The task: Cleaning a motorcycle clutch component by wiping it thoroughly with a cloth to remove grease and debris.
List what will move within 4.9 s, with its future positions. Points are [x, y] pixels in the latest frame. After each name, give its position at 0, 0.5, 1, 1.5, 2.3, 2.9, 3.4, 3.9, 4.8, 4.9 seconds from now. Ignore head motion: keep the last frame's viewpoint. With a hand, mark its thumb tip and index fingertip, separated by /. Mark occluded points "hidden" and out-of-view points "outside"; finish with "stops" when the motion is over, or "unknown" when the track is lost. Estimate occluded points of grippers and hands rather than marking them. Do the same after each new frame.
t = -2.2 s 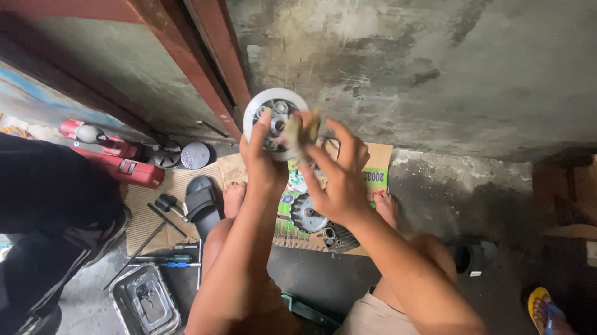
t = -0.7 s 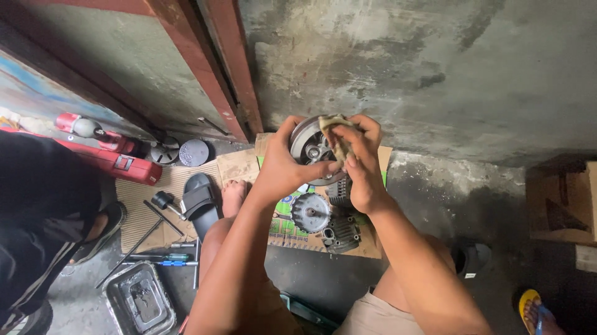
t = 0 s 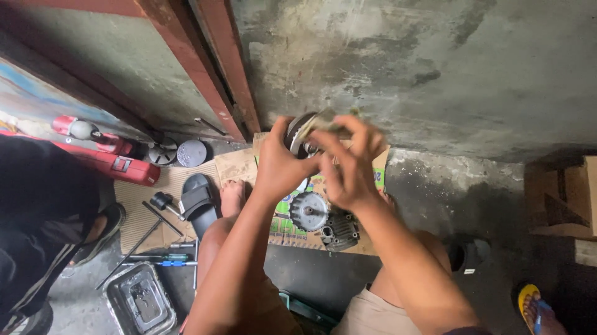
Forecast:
round silver clutch hub assembly: [308, 140] [302, 136] [308, 139] [304, 140] [307, 140] [306, 149] [314, 148] [274, 117] [292, 125] [302, 136]
greasy beige cloth: [319, 125] [317, 119] [317, 115] [303, 121] [323, 113] [307, 128] [316, 119] [299, 162] [335, 124] [339, 123]
left hand: [327, 156]/[305, 124] [322, 150]/[302, 122] [325, 150]/[300, 122] [317, 153]/[295, 132] [324, 153]/[300, 128] [321, 161]/[305, 142] [326, 168]/[313, 132] [274, 110]/[260, 111] [301, 128]/[279, 105] [324, 147]/[296, 114]
right hand: [323, 157]/[312, 137] [314, 160]/[305, 142] [325, 151]/[316, 126] [309, 168]/[301, 146] [332, 146]/[321, 126] [313, 159]/[304, 148] [338, 136]/[322, 137] [303, 153]/[297, 148] [333, 143]/[331, 123] [345, 139]/[340, 118]

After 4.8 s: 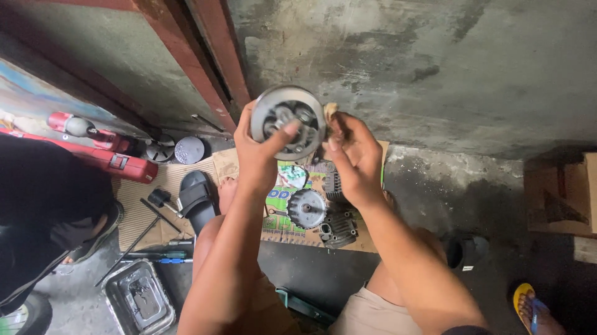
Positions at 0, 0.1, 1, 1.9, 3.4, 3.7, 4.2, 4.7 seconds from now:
round silver clutch hub assembly: [288, 122] [299, 133] [314, 150] [271, 119] [294, 132] [294, 135] [297, 149] [317, 120]
greasy beige cloth: [332, 121] [337, 119] [325, 130] [309, 139] [328, 110] [329, 114] [322, 118] [352, 110]
left hand: [297, 125]/[275, 102] [321, 144]/[293, 110] [336, 163]/[320, 142] [271, 110]/[256, 106] [301, 128]/[283, 114] [303, 133]/[286, 113] [297, 127]/[280, 123] [298, 113]/[318, 120]
right hand: [330, 141]/[328, 119] [342, 136]/[337, 115] [344, 137]/[327, 133] [310, 151]/[301, 139] [357, 147]/[356, 97] [359, 146]/[358, 97] [316, 154]/[339, 97] [331, 140]/[370, 108]

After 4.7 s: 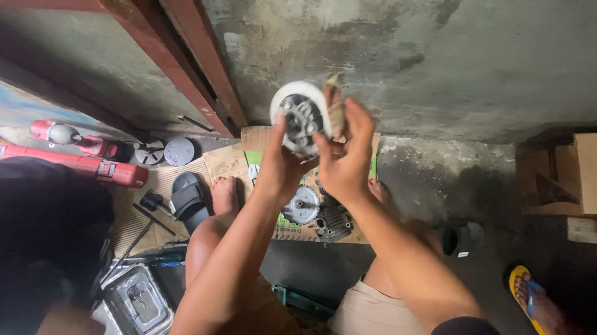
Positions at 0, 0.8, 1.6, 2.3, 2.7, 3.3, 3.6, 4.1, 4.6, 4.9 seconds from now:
round silver clutch hub assembly: [300, 117] [250, 140] [285, 160] [289, 144] [283, 140] [280, 148] [287, 145] [301, 154] [303, 154] [303, 164]
greasy beige cloth: [335, 105] [282, 154] [285, 148] [304, 146] [316, 149] [311, 155] [320, 147] [331, 138] [333, 135] [324, 136]
left hand: [280, 111]/[303, 116] [218, 124]/[238, 119] [274, 163]/[288, 136] [264, 119]/[277, 110] [259, 123]/[284, 119] [281, 147]/[280, 141] [303, 146]/[290, 140] [314, 141]/[298, 137] [321, 140]/[306, 138] [309, 135]/[301, 143]
right hand: [316, 136]/[353, 102] [282, 198]/[295, 162] [288, 186]/[291, 140] [302, 168]/[314, 133] [297, 166]/[331, 140] [303, 187]/[325, 154] [314, 175]/[325, 134] [324, 171]/[332, 127] [338, 163]/[334, 127] [338, 159]/[332, 125]

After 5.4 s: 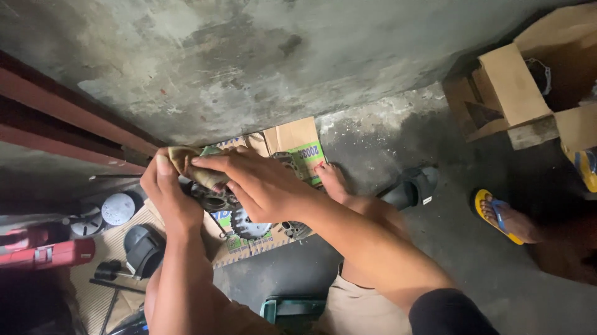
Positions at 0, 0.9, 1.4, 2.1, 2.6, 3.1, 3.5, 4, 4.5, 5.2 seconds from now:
round silver clutch hub assembly: [207, 189] [190, 152] [196, 164] [219, 165] [214, 165] [220, 173] [207, 160] [164, 156] [209, 155] [231, 166]
greasy beige cloth: [198, 167] [221, 143] [225, 142] [207, 170] [237, 138] [213, 161] [234, 130] [197, 171] [241, 139] [224, 146]
left hand: [163, 159]/[194, 164] [167, 149]/[184, 144] [226, 167]/[188, 155] [234, 160]/[213, 152] [238, 163]/[196, 153] [250, 164]/[218, 154] [234, 156]/[198, 156] [131, 138]/[159, 134] [237, 151]/[199, 147] [249, 158]/[225, 147]
right hand: [231, 176]/[196, 160] [231, 173]/[236, 135] [245, 173]/[242, 115] [226, 186]/[211, 143] [251, 156]/[242, 119] [233, 181]/[213, 140] [241, 141]/[233, 128] [207, 171]/[201, 166] [246, 138]/[235, 136] [240, 156]/[228, 163]

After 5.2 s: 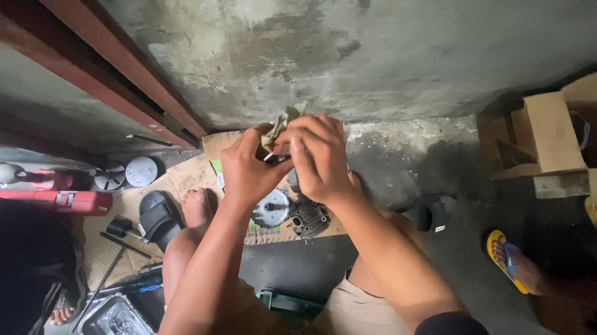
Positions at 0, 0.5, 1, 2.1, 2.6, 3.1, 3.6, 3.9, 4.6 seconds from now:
round silver clutch hub assembly: [273, 151] [254, 135] [228, 128] [269, 154] [258, 139] [219, 128] [229, 128] [231, 129] [258, 148]
greasy beige cloth: [282, 128] [288, 123] [256, 141] [275, 129] [287, 116] [279, 143] [284, 127] [268, 135] [278, 114]
left hand: [292, 147]/[273, 132] [277, 134]/[244, 127] [202, 110]/[229, 105] [281, 148]/[264, 135] [282, 143]/[244, 131] [185, 115]/[207, 108] [190, 109]/[220, 104] [198, 109]/[231, 108] [269, 149]/[246, 136]
right hand: [297, 141]/[278, 146] [301, 123]/[283, 122] [266, 144]/[264, 136] [279, 163]/[264, 157] [303, 125]/[283, 119] [292, 137]/[281, 127] [284, 137]/[276, 133] [275, 155]/[266, 143] [271, 163]/[269, 127]

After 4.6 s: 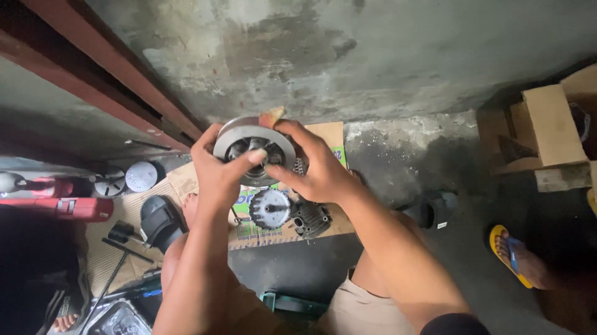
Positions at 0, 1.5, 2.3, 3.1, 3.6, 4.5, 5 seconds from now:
round silver clutch hub assembly: [254, 152] [215, 140] [236, 150] [247, 140] [232, 146] [229, 139] [234, 138]
greasy beige cloth: [272, 117] [255, 140] [257, 133] [266, 132] [252, 146] [253, 134] [251, 133]
left hand: [265, 152]/[242, 140] [228, 145]/[182, 113] [250, 151]/[220, 133] [231, 144]/[211, 117] [199, 129]/[239, 120] [226, 131]/[216, 115] [222, 132]/[215, 115]
right hand: [267, 166]/[264, 131] [255, 174]/[242, 151] [259, 175]/[246, 142] [260, 164]/[259, 142] [254, 163]/[240, 171] [250, 166]/[239, 142] [246, 165]/[239, 141]

